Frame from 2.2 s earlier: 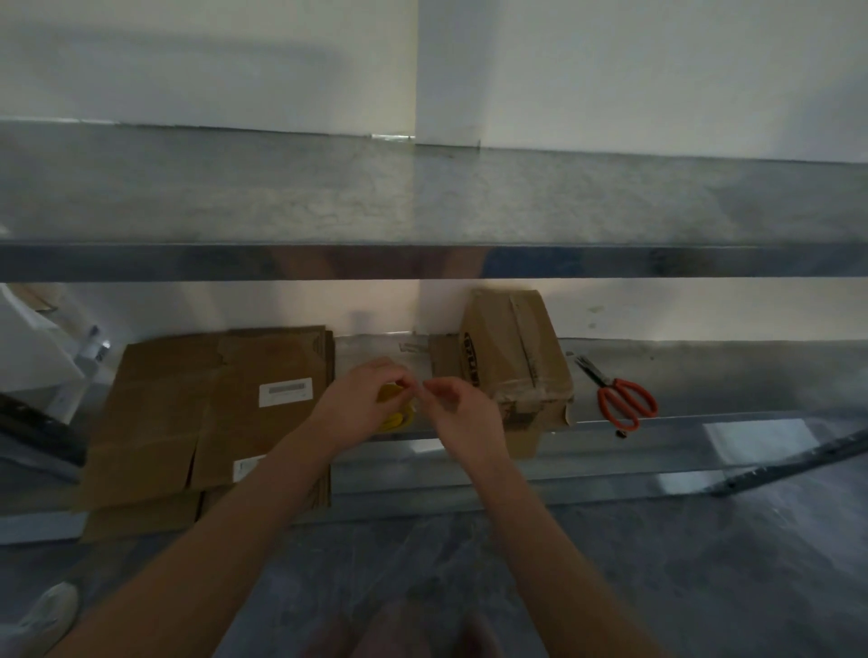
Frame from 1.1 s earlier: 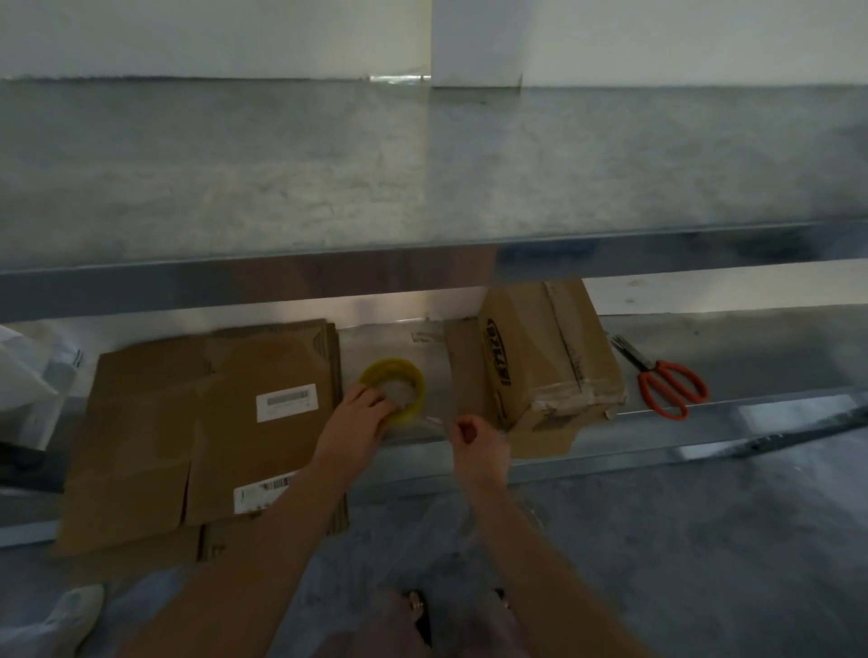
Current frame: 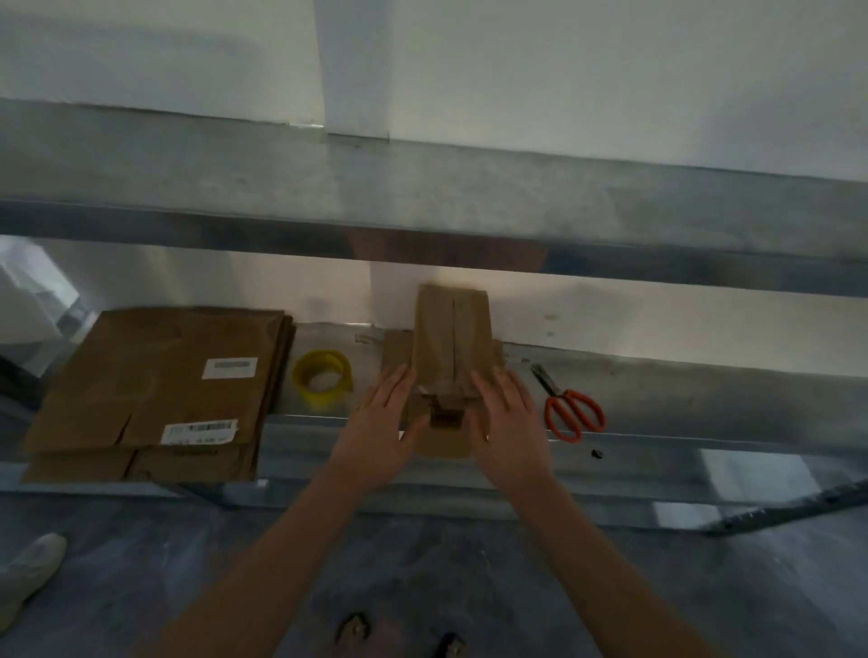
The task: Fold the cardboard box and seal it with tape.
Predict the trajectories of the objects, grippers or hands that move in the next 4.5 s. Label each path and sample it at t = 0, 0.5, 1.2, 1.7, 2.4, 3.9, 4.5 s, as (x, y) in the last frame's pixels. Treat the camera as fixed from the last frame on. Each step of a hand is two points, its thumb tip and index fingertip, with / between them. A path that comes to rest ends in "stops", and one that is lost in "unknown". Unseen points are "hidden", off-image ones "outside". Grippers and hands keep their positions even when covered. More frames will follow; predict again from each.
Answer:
small cardboard box with black logo: (452, 355) (487, 362) (483, 362) (484, 363) (487, 357) (510, 359) (581, 375)
left hand: (428, 412)/(411, 366) (466, 393)/(455, 377) (452, 392)/(445, 364) (442, 392)/(465, 370) (474, 397)/(459, 342) (458, 419)/(428, 364) (484, 430)/(474, 375)
right hand: (471, 406)/(476, 375) (510, 406)/(524, 386) (526, 408)/(520, 385) (515, 399)/(516, 383) (509, 386)/(521, 373) (512, 405)/(565, 380) (531, 456)/(631, 387)

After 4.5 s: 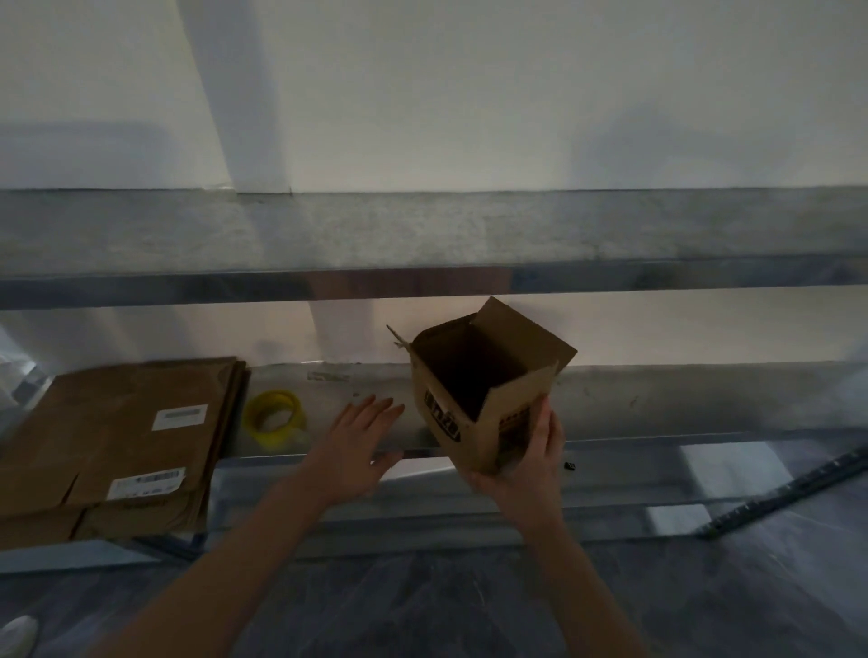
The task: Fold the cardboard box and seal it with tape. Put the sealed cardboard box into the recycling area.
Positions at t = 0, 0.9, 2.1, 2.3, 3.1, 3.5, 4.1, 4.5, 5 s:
small cardboard box with black logo: (486, 387) (807, 440) (790, 406) (782, 408) (808, 378) stops
cardboard box with white barcode labels: (115, 434) (115, 434) (115, 434) (115, 434) (115, 434) (115, 434) (115, 434) (115, 434) (97, 429)
left hand: (404, 450)/(401, 399) (834, 509)/(806, 449) outside/(858, 395) outside/(863, 406) (668, 492)/(646, 436) (375, 555)/(350, 492) (39, 500)/(22, 464) (30, 475)/(11, 444) (20, 471)/outside
right hand: (457, 471)/(540, 393) outside outside outside (707, 507)/(678, 470) (417, 547)/(403, 482) (134, 476)/(150, 431) (146, 468)/(189, 425) (139, 463)/(195, 401)

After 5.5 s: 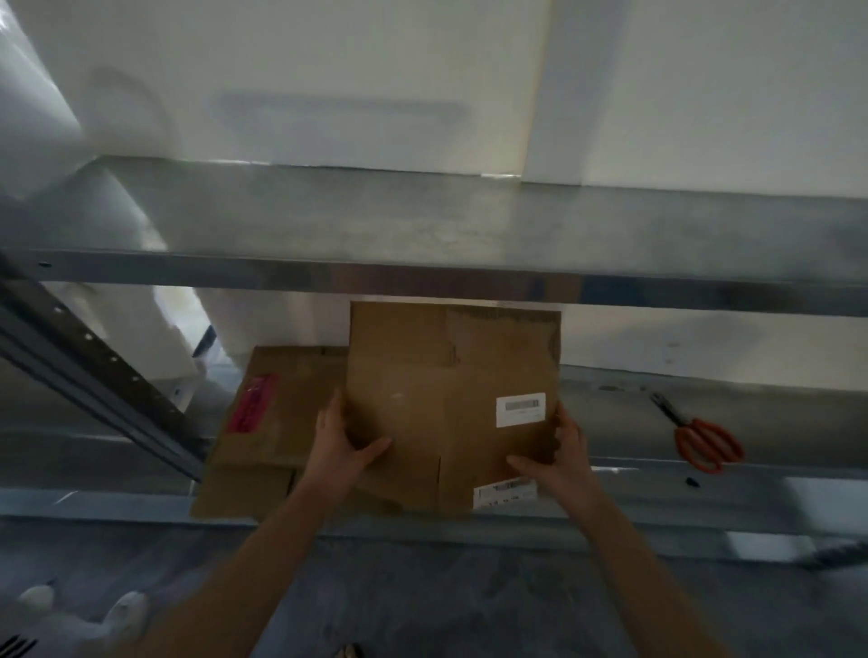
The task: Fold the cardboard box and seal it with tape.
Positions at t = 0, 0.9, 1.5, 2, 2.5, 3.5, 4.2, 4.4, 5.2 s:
cardboard box with white barcode labels: (452, 406) (649, 406) (682, 406) (640, 416) (635, 425) (616, 430) (625, 418) stops
left hand: (397, 443)/(343, 389) (642, 451)/(596, 367) (684, 429)/(662, 374) (660, 448)/(609, 400) (649, 445)/(607, 409) (598, 428)/(595, 387) (631, 413)/(594, 371) (624, 402)/(589, 357) (442, 455)/(441, 439)
right hand: (506, 462)/(553, 403) (678, 470)/(703, 428) (753, 432)/(751, 388) (697, 444)/(688, 410) (697, 439)/(672, 427) (669, 426)/(672, 368) (675, 409)/(664, 375) (661, 404)/(642, 368) (495, 434)/(501, 422)

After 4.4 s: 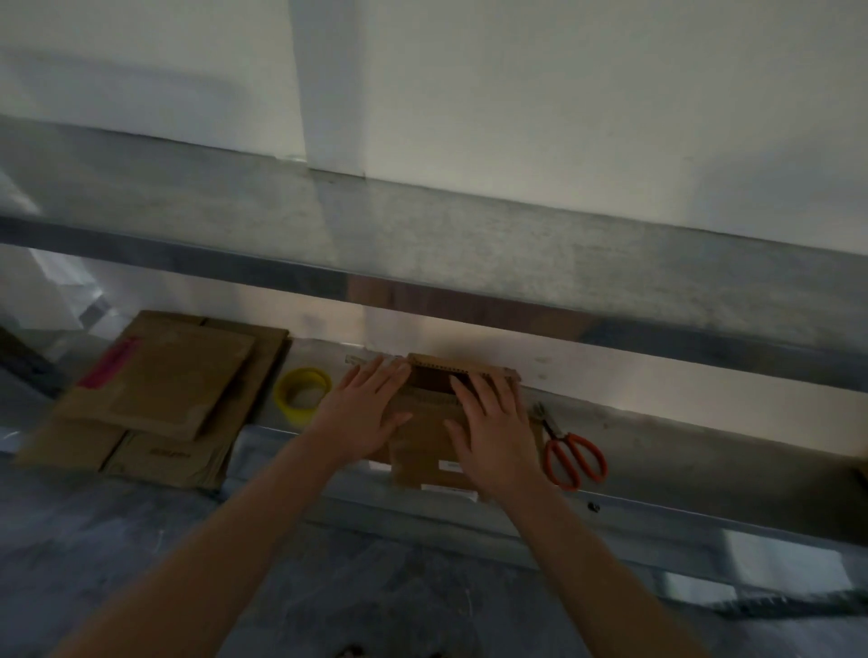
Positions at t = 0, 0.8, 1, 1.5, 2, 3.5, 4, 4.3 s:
yellow tape roll: (302, 395) (302, 395) (306, 394) (290, 390) (423, 394) (440, 382) (448, 384) (453, 387)
left hand: (412, 406)/(408, 358) (272, 437)/(288, 423) (271, 440)/(290, 420) (284, 393)/(312, 377) (434, 412)/(434, 375) (438, 382)/(433, 363) (441, 381)/(436, 367) (450, 390)/(448, 370)
right hand: (448, 414)/(456, 377) (334, 425)/(350, 415) (338, 418)/(343, 419) (327, 397)/(332, 402) (487, 396)/(491, 403) (504, 395)/(511, 408) (524, 402)/(530, 407) (523, 412)/(522, 417)

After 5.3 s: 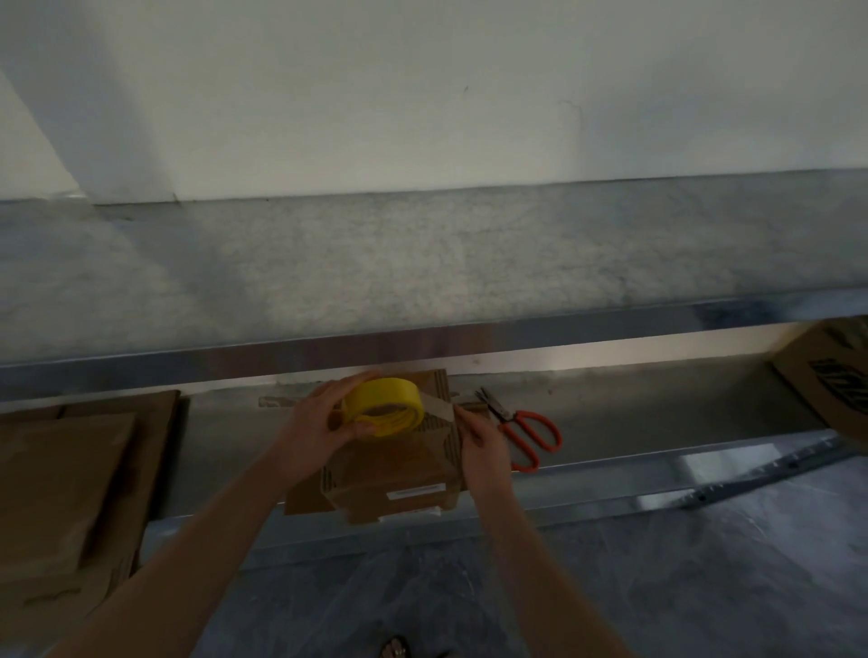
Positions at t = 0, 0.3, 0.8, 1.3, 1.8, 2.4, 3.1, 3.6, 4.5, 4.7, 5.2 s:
yellow tape roll: (384, 408) (383, 407) (382, 406) (373, 405) (315, 407) (273, 442) (278, 448) (278, 449) (270, 454) (262, 444) (274, 440)
cardboard box with white barcode labels: (393, 453) (393, 453) (394, 450) (392, 448) (390, 441) (391, 440) (394, 437) (398, 438) (397, 437) (396, 436) (383, 437)
left hand: (377, 425)/(379, 368) (377, 425)/(378, 373) (375, 418)/(379, 373) (368, 417)/(372, 366) (333, 408)/(341, 369) (290, 442)/(297, 411) (292, 448)/(289, 423) (297, 447)/(295, 421) (286, 450)/(275, 428) stops
right hand: (461, 430)/(448, 408) (457, 421)/(454, 405) (421, 448)/(432, 390) (421, 458)/(434, 381) (425, 453)/(436, 381) (426, 455)/(436, 383) (419, 454)/(432, 379) (429, 452)/(434, 383) (420, 453)/(430, 381) (418, 450)/(433, 377) (520, 430)/(518, 399)

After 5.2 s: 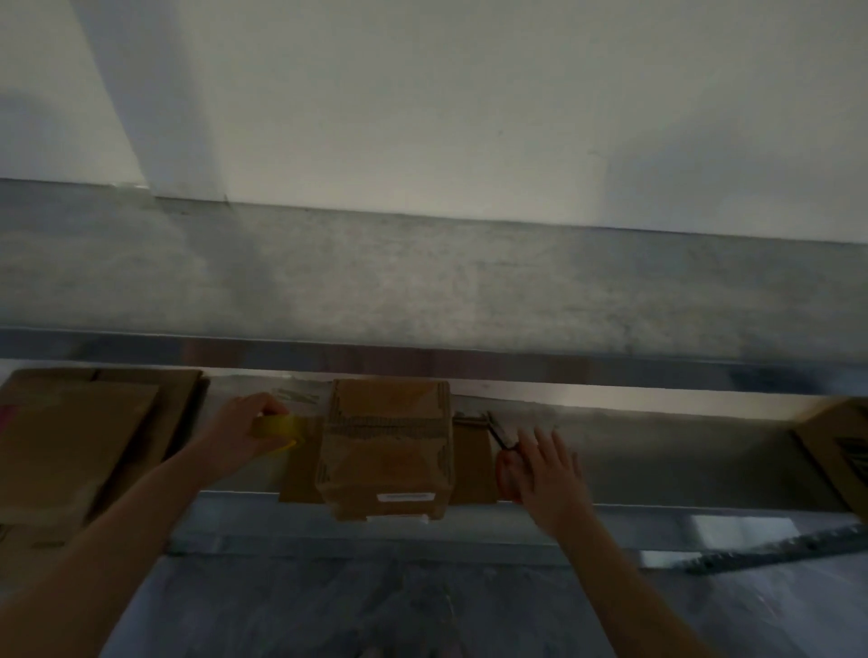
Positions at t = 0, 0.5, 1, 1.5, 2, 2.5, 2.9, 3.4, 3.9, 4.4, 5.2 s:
yellow tape roll: (278, 433) (262, 449) (244, 455) (215, 454) (219, 447) (221, 446) (220, 445) (220, 441) (235, 463) (217, 455) (207, 454)
red-handled scissors: (513, 459) (516, 462) (441, 473) (242, 554) (255, 526) (278, 514) (279, 521) (402, 525) (504, 460) (515, 469) (515, 469)
left hand: (288, 446)/(285, 424) (283, 453)/(280, 429) (268, 453)/(270, 426) (245, 448)/(254, 422) (248, 442)/(255, 421) (251, 443)/(256, 422) (247, 444)/(253, 423) (250, 438)/(252, 419) (256, 453)/(255, 435) (242, 456)/(241, 434) (233, 450)/(238, 425)
right hand: (517, 462)/(521, 430) (521, 463)/(535, 471) (434, 489)/(460, 492) (207, 539)/(255, 538) (236, 500)/(251, 521) (272, 513)/(265, 514) (275, 500)/(275, 522) (387, 538)/(411, 511) (498, 469)/(522, 465) (473, 470)/(483, 447) (246, 458)/(272, 415)

